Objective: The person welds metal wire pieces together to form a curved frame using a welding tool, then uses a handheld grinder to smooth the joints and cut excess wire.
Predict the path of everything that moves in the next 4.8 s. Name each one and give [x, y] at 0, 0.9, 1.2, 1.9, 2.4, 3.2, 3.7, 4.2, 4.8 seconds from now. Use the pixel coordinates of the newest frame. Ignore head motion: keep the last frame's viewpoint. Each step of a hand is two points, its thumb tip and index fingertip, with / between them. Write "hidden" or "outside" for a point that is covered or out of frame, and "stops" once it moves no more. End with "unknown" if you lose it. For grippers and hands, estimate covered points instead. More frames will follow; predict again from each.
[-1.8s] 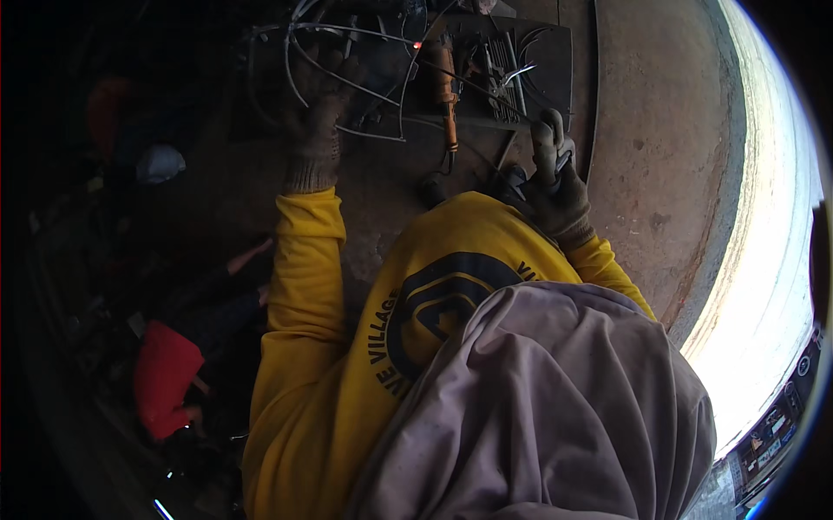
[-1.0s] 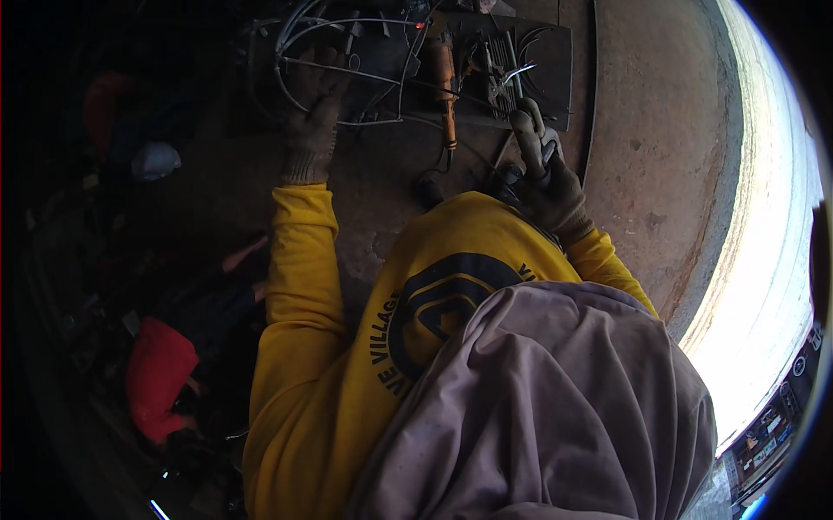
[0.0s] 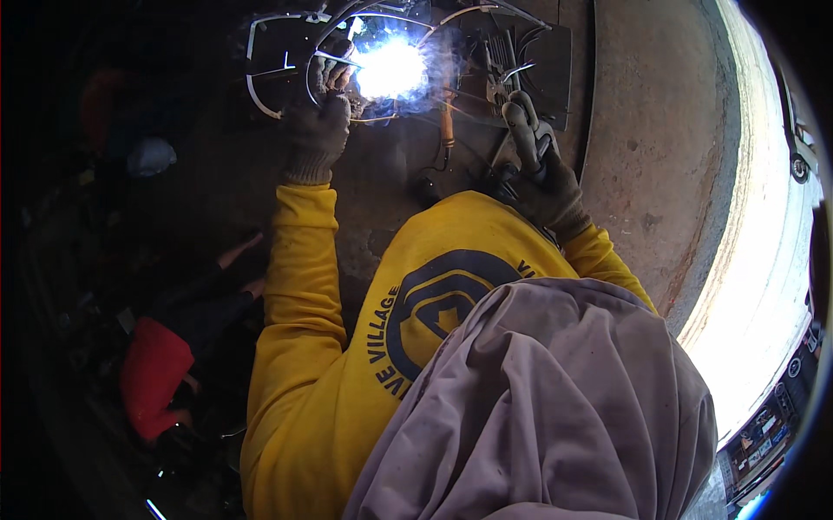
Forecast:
welding electrode holder with rod: [528, 127] [542, 142] [527, 150] [519, 148] [519, 149] stops
left hand: [338, 88]/[323, 58] [350, 73]/[345, 36] [349, 67]/[337, 25] [344, 75]/[318, 32] [343, 73]/[336, 66] [354, 66]/[337, 23] [354, 70]/[336, 23] [358, 73]/[325, 31] [357, 65]/[335, 24]
right hand: [513, 175]/[526, 142] [516, 185]/[525, 157] [500, 194]/[519, 166] [499, 193]/[512, 154] [496, 194]/[513, 162] [495, 199]/[514, 172] [488, 198]/[512, 167] stops

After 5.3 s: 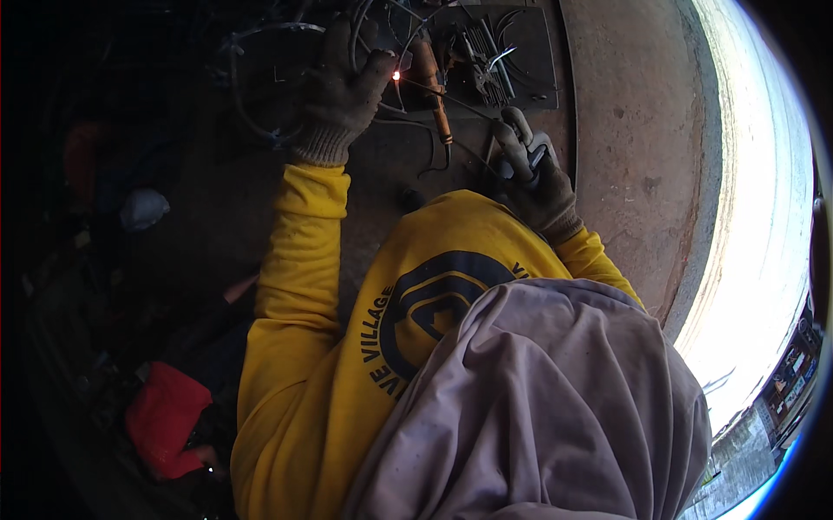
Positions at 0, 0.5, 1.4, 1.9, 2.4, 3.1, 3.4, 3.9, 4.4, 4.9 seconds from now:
curved metal wire frame: [391, 42] [392, 40] [392, 38] [373, 42] [358, 45] [346, 48] [349, 48] [347, 47] [338, 38] [328, 41]
welding electrode holder with rod: [522, 140] [515, 143] [528, 141] [539, 140] [530, 139] [511, 134] [518, 136] [526, 144] [533, 143] [540, 141]
left hand: [387, 56]/[362, 14] [389, 56]/[359, 14] [393, 57]/[373, 9] [361, 60]/[343, 17] [334, 73]/[329, 24] [328, 78]/[320, 30] [336, 79]/[322, 30] [333, 79]/[319, 28] [319, 55]/[309, 29] [304, 73]/[298, 74]
right hand: [515, 180]/[515, 141] [510, 159]/[499, 136] [509, 179]/[510, 137] [514, 175]/[525, 138] [507, 174]/[523, 145] [502, 178]/[510, 135] [503, 176]/[513, 147] [512, 193]/[524, 151] [517, 190]/[526, 153] [519, 184]/[532, 148]

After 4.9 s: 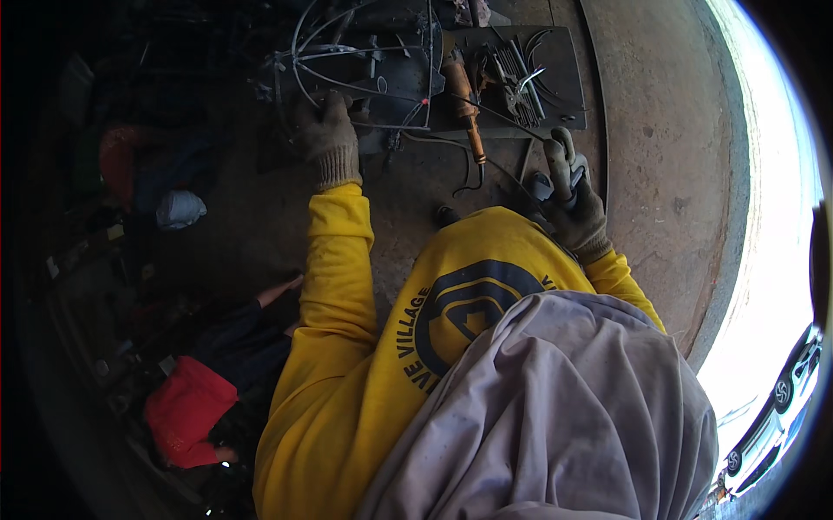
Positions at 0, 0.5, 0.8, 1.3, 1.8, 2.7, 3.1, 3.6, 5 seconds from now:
curved metal wire frame: [362, 62] [367, 58] [363, 61] [365, 67] [372, 63] [358, 81] stops
welding electrode holder with rod: [566, 164] [571, 164] [585, 171] [603, 178] [589, 170] [550, 148] [537, 140] stops
left hand: [340, 93]/[334, 93] [326, 77]/[272, 74] [336, 4]/outside [343, 17]/[359, 11] [316, 39]/[354, 4] [299, 56]/[303, 39] [296, 64]/[306, 33] [302, 71]/[319, 16] [303, 65]/[319, 27]
right hand: [546, 206]/[559, 170] [552, 201]/[566, 170] [563, 208]/[573, 180] [574, 211]/[586, 186] [567, 208]/[576, 179] [534, 189]/[548, 155] [529, 181]/[538, 152] [530, 182]/[537, 150] [533, 184]/[538, 134]

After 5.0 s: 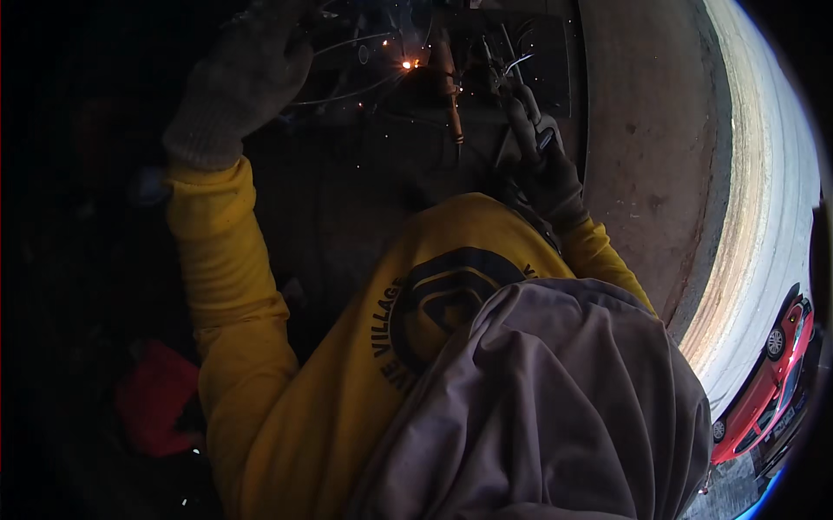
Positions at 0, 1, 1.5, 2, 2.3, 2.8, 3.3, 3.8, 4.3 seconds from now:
curved metal wire frame: [346, 44] [364, 36] [366, 47] [388, 37] [394, 39] [397, 46] [388, 57] [315, 66] [325, 79]
welding electrode holder with rod: [531, 122] [528, 121] [532, 124] [535, 122] [534, 120] [531, 118] [547, 128] [536, 125] [531, 127]
left hand: [290, 24]/outside [296, 29]/outside [311, 44]/outside [330, 41]/outside [343, 35]/outside [347, 30]/outside [319, 33]/[307, 56] [258, 122]/[261, 75] [269, 146]/[252, 105]
right hand: [518, 166]/[527, 117] [518, 165]/[527, 131] [514, 170]/[528, 132] [520, 170]/[539, 128] [518, 171]/[535, 131] [521, 171]/[534, 134] [524, 181]/[545, 142] [520, 177]/[536, 146] [512, 175]/[527, 141]

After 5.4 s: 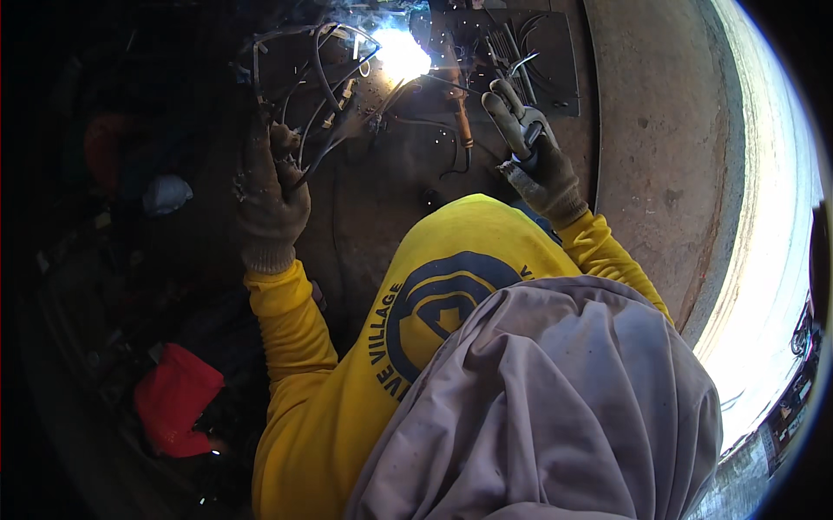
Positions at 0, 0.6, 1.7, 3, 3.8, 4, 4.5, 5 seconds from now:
curved metal wire frame: [328, 88] [326, 89] [317, 88] [362, 96] [356, 105] [361, 106] [325, 108] [263, 162]
welding electrode holder with rod: [515, 118] [526, 118] [541, 124] [558, 114] [549, 106] [547, 107] [550, 28] hidden
left hand: [283, 154]/[267, 113] [282, 151]/[268, 122] [267, 157]/[254, 131] [303, 137]/[360, 134] [300, 153]/[361, 141] [300, 156]/[363, 144] [262, 182]/[293, 158] [245, 231]/[226, 199]
right hand: [512, 166]/[521, 125] [510, 163]/[524, 130] [521, 166]/[537, 143] [530, 152]/[546, 134] [522, 148]/[542, 124] [522, 149]/[542, 127] [525, 69]/[540, 57] outside

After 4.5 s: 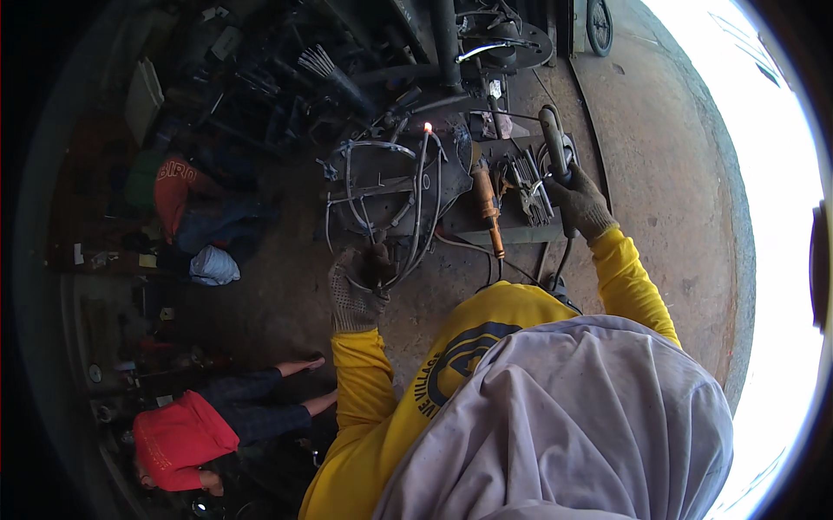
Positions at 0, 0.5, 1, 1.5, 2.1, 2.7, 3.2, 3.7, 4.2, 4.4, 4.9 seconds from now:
curved metal wire frame: [397, 208] [346, 240] [362, 228] [341, 188] [345, 188] [395, 176] [422, 140] [386, 153] [374, 161] [379, 161] [366, 162]
welding electrode holder with rod: [556, 146] [567, 34] outside outside hidden hidden hidden hidden hidden hidden hidden
left hand: [339, 257]/[368, 243] [320, 290]/[306, 263] [348, 284]/[317, 259] [322, 238]/[295, 206] [315, 230]/[311, 190] [361, 219]/[346, 184] [433, 198]/[391, 143] [399, 210]/[364, 158] [388, 202]/[399, 167] [394, 206]/[401, 170] [394, 204]/[383, 160]
right hand: [541, 182]/[551, 172] [549, 55]/[552, 51] outside outside [489, 6]/outside [572, 221]/[577, 218] [600, 258]/[604, 262] [570, 266]/[573, 271] [544, 299]/[550, 303] stops

